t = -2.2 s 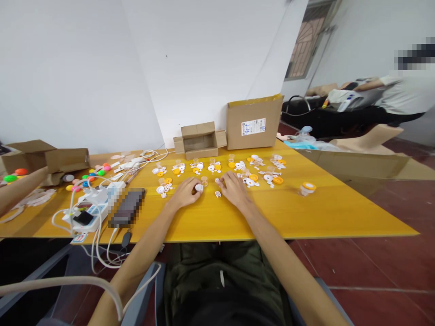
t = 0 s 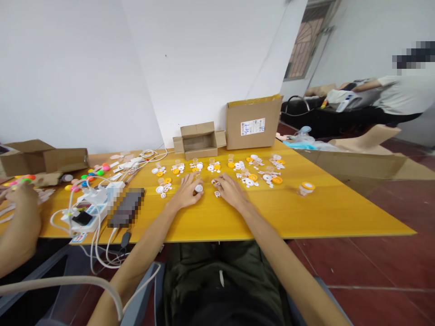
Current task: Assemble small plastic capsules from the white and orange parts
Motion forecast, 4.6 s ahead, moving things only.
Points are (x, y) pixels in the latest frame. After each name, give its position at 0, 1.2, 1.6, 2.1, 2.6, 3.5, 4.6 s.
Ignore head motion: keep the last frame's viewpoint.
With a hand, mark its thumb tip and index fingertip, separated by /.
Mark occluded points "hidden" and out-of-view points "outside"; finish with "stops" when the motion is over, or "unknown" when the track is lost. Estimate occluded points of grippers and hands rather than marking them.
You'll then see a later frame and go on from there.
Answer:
small white printed plastic piece: (217, 194) (212, 192) (206, 187) stops
left hand: (200, 192)/(204, 186) (210, 194)/(213, 195) (206, 187)/(206, 188) stops
right hand: (215, 185)/(210, 184) (216, 183)/(210, 186) (209, 183)/(209, 182) (209, 186)/(207, 183) (209, 188)/(205, 185) stops

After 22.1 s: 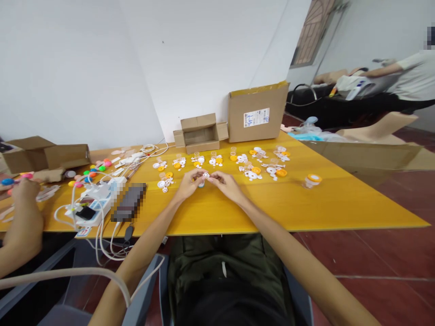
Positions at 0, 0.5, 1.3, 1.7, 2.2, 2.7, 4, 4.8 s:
small white plastic part: hidden (220, 178) (216, 178) (212, 178) (211, 180) (211, 178) hidden hidden
right hand: (207, 178)/(208, 181) (218, 178)/(213, 177) (212, 178)/(211, 180) stops

